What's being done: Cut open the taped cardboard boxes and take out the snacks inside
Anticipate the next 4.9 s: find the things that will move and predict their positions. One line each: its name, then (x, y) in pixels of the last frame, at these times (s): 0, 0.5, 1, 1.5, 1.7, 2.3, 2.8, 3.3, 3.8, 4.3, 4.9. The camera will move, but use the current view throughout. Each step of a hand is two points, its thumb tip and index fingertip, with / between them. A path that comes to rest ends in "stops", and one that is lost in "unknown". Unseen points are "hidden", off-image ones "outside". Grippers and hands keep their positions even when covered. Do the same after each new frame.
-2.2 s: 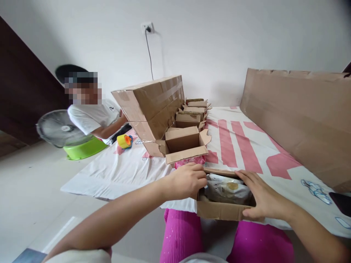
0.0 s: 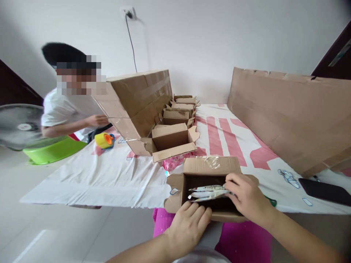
small open cardboard box: (211, 194) (214, 197) (211, 194) (206, 185) (207, 185) (208, 186) (208, 192) (206, 186) stops
white Super Meal snack packets: (211, 193) (229, 181) (230, 184) (258, 162) (259, 163) (260, 164) (260, 164) (230, 200) (225, 199) (231, 200) (235, 202)
left hand: (208, 218)/(212, 211) (207, 221)/(212, 213) (204, 211)/(207, 209) (198, 199)/(204, 193) (198, 199)/(204, 192) (197, 201)/(207, 193) (216, 218)/(224, 205) (214, 188)/(225, 186) (208, 209)/(213, 178) (226, 217)/(215, 186) (223, 212)/(219, 201)
right hand: (231, 189)/(227, 192) (254, 187)/(251, 184) (257, 188)/(254, 186) (267, 172)/(268, 164) (268, 173)/(270, 165) (271, 174)/(272, 167) (271, 176)/(274, 166) (253, 209)/(252, 205) (260, 208)/(244, 176) (244, 203)/(242, 186) (245, 216)/(244, 197)

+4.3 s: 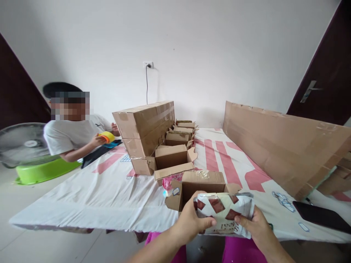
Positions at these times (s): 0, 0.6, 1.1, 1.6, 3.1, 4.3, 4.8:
small open cardboard box: (202, 190) (202, 190) (202, 190) (202, 190) (205, 202) (198, 190) (198, 190)
white Super Meal snack packets: (224, 214) (228, 218) (227, 221) (228, 224) (239, 254) (239, 244) (232, 218)
left hand: (218, 223)/(210, 199) (217, 224)/(213, 214) (217, 223)/(210, 215) (212, 231)/(210, 218) (190, 227)/(201, 225) (210, 254)/(220, 230) (210, 217)/(209, 204)
right hand: (234, 214)/(233, 201) (236, 227)/(236, 210) (236, 230)/(234, 210) (235, 229)/(233, 215) outside/(241, 237) (251, 248)/(242, 229) (244, 232)/(233, 204)

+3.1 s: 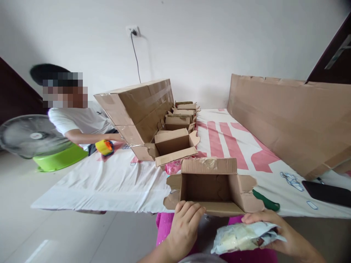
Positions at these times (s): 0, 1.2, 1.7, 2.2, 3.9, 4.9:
small open cardboard box: (210, 188) (201, 177) (201, 177) (201, 177) (170, 178) (173, 156)
white Super Meal snack packets: (246, 237) (248, 232) (242, 210) (214, 131) (181, 208) (180, 179)
left hand: (195, 213)/(206, 211) (217, 243)/(227, 220) (216, 210)/(214, 194) (208, 124)/(206, 123) (163, 200)/(162, 199) (164, 172)/(157, 163)
right hand: (261, 249)/(248, 222) (260, 235)/(249, 214) (255, 225)/(241, 193) (222, 127)/(222, 125) (197, 205)/(190, 191) (188, 174)/(187, 169)

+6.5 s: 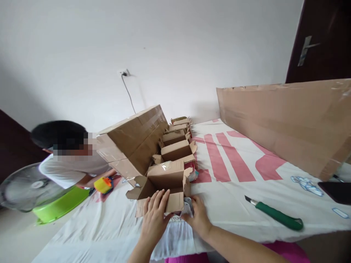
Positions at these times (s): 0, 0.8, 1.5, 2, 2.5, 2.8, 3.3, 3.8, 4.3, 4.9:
small open cardboard box: (163, 188) (163, 177) stops
white Super Meal snack packets: (184, 210) (170, 214) (178, 195) (180, 198) (180, 198) (180, 198) (174, 199) (171, 202) (171, 203) (171, 201)
taped cardboard box with torn corrugated top: hidden (35, 224) (35, 224) (35, 224) (95, 220) (85, 233) (79, 260) (90, 239) (95, 237) outside
left hand: (166, 207)/(169, 191) (177, 219)/(171, 214) (183, 204)/(181, 198) (160, 219)/(162, 214) (87, 204)/(84, 204) (81, 229)/(75, 229) (86, 260)/(76, 241) (84, 246)/(83, 235) (89, 228)/(86, 230) outside
right hand: (182, 216)/(186, 202) (188, 171)/(189, 167) unknown

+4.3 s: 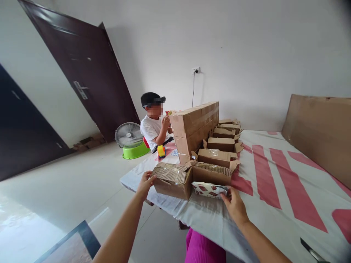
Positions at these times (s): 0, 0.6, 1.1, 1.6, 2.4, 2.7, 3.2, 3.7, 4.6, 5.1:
taped cardboard box with torn corrugated top: (172, 180) (163, 187) (272, 225) (308, 219) (272, 210) (268, 213) (268, 213) (267, 213) (271, 215) (282, 219)
green utility knife: (312, 251) (312, 251) (312, 251) outside outside (284, 212) (266, 209) (268, 209) (327, 213) outside
left hand: (157, 173)/(154, 173) (143, 181)/(141, 182) (186, 206)/(188, 205) (242, 227)/(238, 222) (247, 225)/(249, 225) (245, 225)/(251, 220) (245, 226)/(250, 227) (244, 226)/(250, 228) (244, 226)/(247, 224) (242, 247)/(251, 258)
right hand: (223, 192)/(226, 191) (229, 201)/(229, 204) outside/(245, 222) outside outside/(348, 240) (298, 225)/(282, 213) (289, 218)/(278, 218) (298, 224)/(280, 219) outside/(337, 217) outside/(340, 262)

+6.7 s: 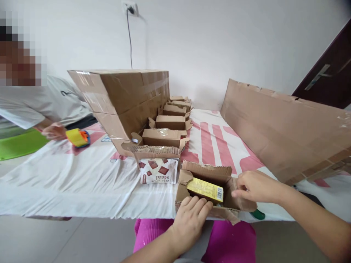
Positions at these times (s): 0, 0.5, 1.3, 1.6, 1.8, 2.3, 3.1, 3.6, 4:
taped cardboard box with torn corrugated top: (207, 193) (210, 196) (212, 196) (201, 196) (197, 197) (212, 191) (210, 193) (206, 194) (206, 194)
left hand: (201, 210)/(212, 204) (206, 202)/(206, 200) (189, 186)/(183, 184) (191, 183)/(182, 187) (186, 184)/(180, 182) (175, 195)/(174, 195) (165, 188)/(166, 189) (185, 161)/(183, 163) (184, 169)/(185, 167)
right hand: (234, 192)/(242, 195) (231, 192)/(229, 174) (230, 190)/(231, 175) unknown

